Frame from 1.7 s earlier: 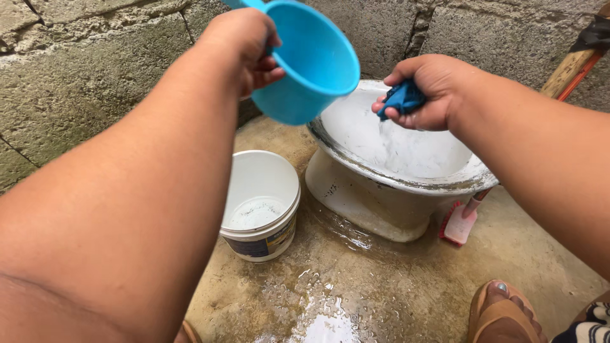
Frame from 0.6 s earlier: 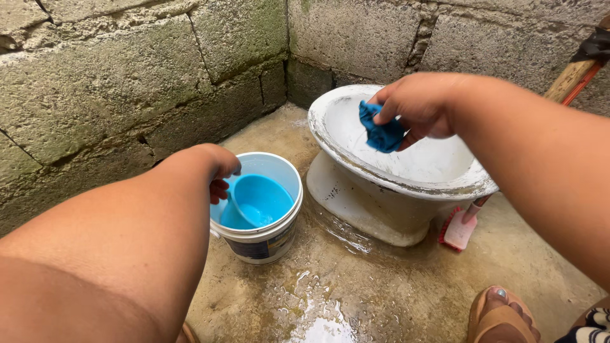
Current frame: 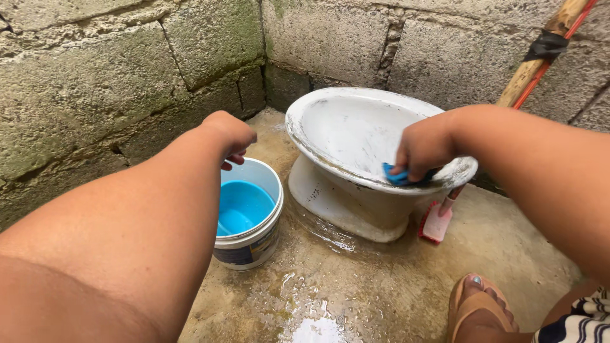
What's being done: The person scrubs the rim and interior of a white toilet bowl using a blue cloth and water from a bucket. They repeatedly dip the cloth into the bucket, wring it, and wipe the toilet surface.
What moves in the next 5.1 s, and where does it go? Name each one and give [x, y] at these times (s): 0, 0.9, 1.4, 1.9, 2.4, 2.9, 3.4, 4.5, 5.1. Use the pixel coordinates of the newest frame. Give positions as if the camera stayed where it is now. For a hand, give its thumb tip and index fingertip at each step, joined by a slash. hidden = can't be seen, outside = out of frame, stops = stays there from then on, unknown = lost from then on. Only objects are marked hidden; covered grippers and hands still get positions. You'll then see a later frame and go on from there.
blue cloth: [402, 175] [432, 165] [362, 177] [388, 171] [368, 168] [312, 146] [363, 165] [325, 152] [338, 156]
left hand: [252, 137]/[244, 149] [309, 123]/[303, 123] [319, 130]/[312, 132] [316, 134]/[309, 135] [402, 190]/[390, 144] [343, 164]/[334, 147] [390, 191]/[377, 170] [351, 166]/[339, 158] [364, 172]/[355, 160]
right hand: [416, 181]/[399, 178] [430, 186]/[433, 170] [371, 206]/[362, 175] [394, 204]/[390, 169] [403, 136]/[396, 133] [401, 112]/[395, 120] [382, 124]/[380, 126] [393, 122]/[392, 124] [385, 130]/[384, 132]

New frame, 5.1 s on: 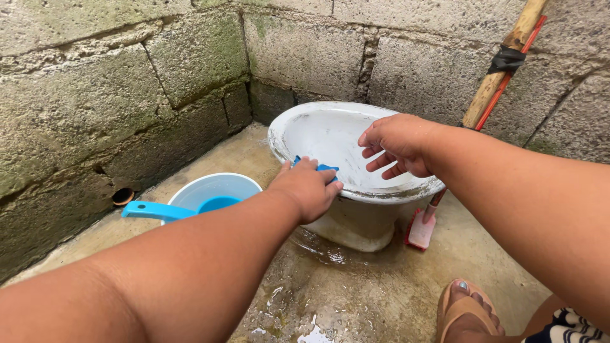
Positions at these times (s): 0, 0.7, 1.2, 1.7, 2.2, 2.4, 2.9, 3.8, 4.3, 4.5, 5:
blue cloth: [317, 169] [302, 174] [286, 162] [319, 183] [283, 168] [274, 161] [271, 143] [284, 167] [300, 174] [291, 171] [274, 154]
left hand: [342, 183]/[335, 172] [282, 168]/[288, 162] [274, 173]/[284, 154] [284, 179]/[298, 172] [262, 160]/[268, 151] [255, 160]/[257, 149] [245, 159]/[247, 151] [251, 164]/[255, 164] [239, 175]/[243, 170] [248, 166]/[247, 154] [255, 145]/[255, 144]
right hand: [361, 143]/[360, 145] [308, 183]/[309, 182] [295, 177]/[295, 174] [314, 182]/[335, 175] [296, 176]/[297, 178] [288, 165]/[289, 165] [273, 152]/[288, 146] [301, 181]/[308, 178] [319, 188]/[324, 183] [316, 182]/[312, 181] [278, 160]/[278, 153]

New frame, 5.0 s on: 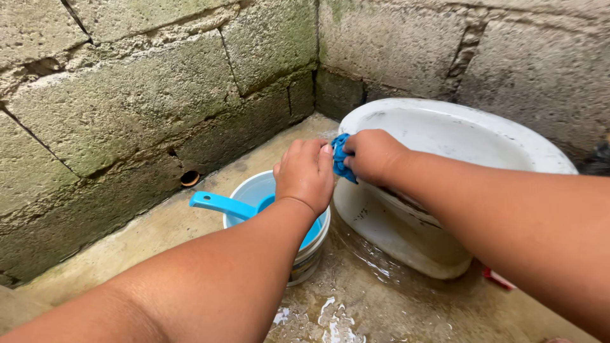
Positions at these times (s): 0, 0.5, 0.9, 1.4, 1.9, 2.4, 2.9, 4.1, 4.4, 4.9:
blue cloth: [342, 156] [344, 120] [376, 109] [462, 120] [502, 150] [516, 186] [504, 204] [499, 212] [413, 196] [485, 218]
left hand: [327, 149]/[326, 145] [343, 139]/[341, 133] [346, 133]/[343, 130] [350, 127]/[348, 129] [366, 127]/[363, 130] [356, 142]/[346, 139] [350, 153]/[333, 147] [354, 157]/[335, 145] [361, 160]/[343, 145] [369, 165]/[351, 150]
right hand: [347, 164]/[347, 155] [345, 138]/[341, 125] [386, 110]/[384, 98] [488, 132]/[490, 133] [525, 175]/[530, 174] [533, 201]/[542, 199] [512, 200]/[525, 194] [476, 209]/[500, 189] [422, 215]/[419, 205] [465, 217]/[484, 204]

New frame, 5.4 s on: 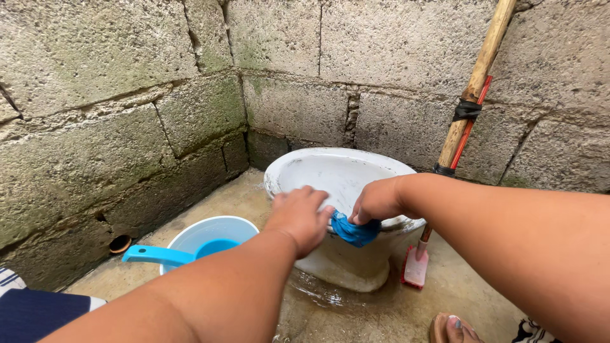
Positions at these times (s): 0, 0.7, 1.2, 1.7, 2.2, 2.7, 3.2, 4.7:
blue cloth: [355, 230] [361, 233] [327, 217] [336, 221] [353, 226] [312, 211] [365, 226] [363, 225]
left hand: [329, 207]/[326, 196] [360, 230]/[343, 230] [343, 228]/[324, 229] [346, 230]/[334, 223] [381, 242]/[356, 232] [338, 220]/[315, 214] [379, 240]/[357, 229] [390, 250]/[363, 226]
right hand: [360, 223]/[352, 220] [359, 198]/[351, 190] [341, 199]/[334, 196] [348, 173]/[347, 182] [342, 175]/[343, 185] [345, 180]/[349, 191] [342, 180]/[346, 194] [346, 186]/[352, 201]

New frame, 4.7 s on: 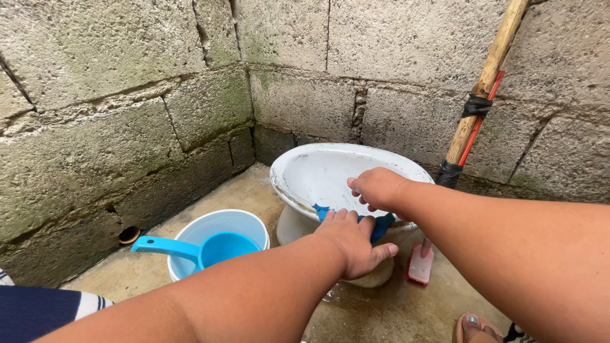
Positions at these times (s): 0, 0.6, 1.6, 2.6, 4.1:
blue cloth: [367, 221] [321, 210] [381, 229] [398, 230] [405, 207]
left hand: [393, 247]/[366, 222] [361, 227]/[334, 212] [295, 215]/[291, 194] [286, 222]/[280, 208] [281, 230]/[281, 212]
right hand: [350, 182]/[355, 197] [348, 186]/[355, 200] [368, 229]/[376, 215] [386, 226]/[396, 229] [398, 232]/[412, 220]

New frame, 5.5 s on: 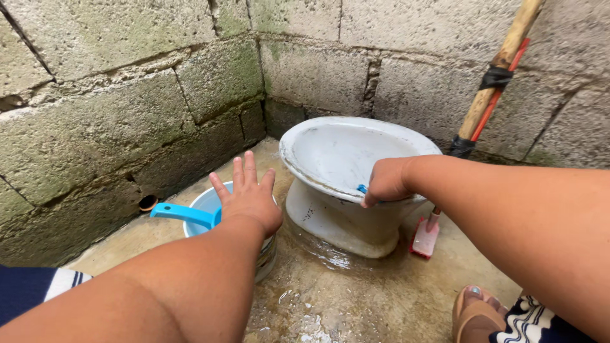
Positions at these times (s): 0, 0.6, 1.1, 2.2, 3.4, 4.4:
blue cloth: [363, 190] [342, 175] [291, 166] [317, 128] [340, 136] [300, 160]
left hand: [265, 206]/[269, 169] [273, 210]/[273, 174] [289, 181]/[280, 160] [282, 165]/[274, 155] [281, 166]/[276, 152] [272, 138]/[274, 145]
right hand: [366, 208]/[379, 199] [337, 206]/[343, 179] [287, 186]/[292, 164] [313, 137]/[325, 121] [317, 126]/[330, 122] [281, 157]/[287, 171]

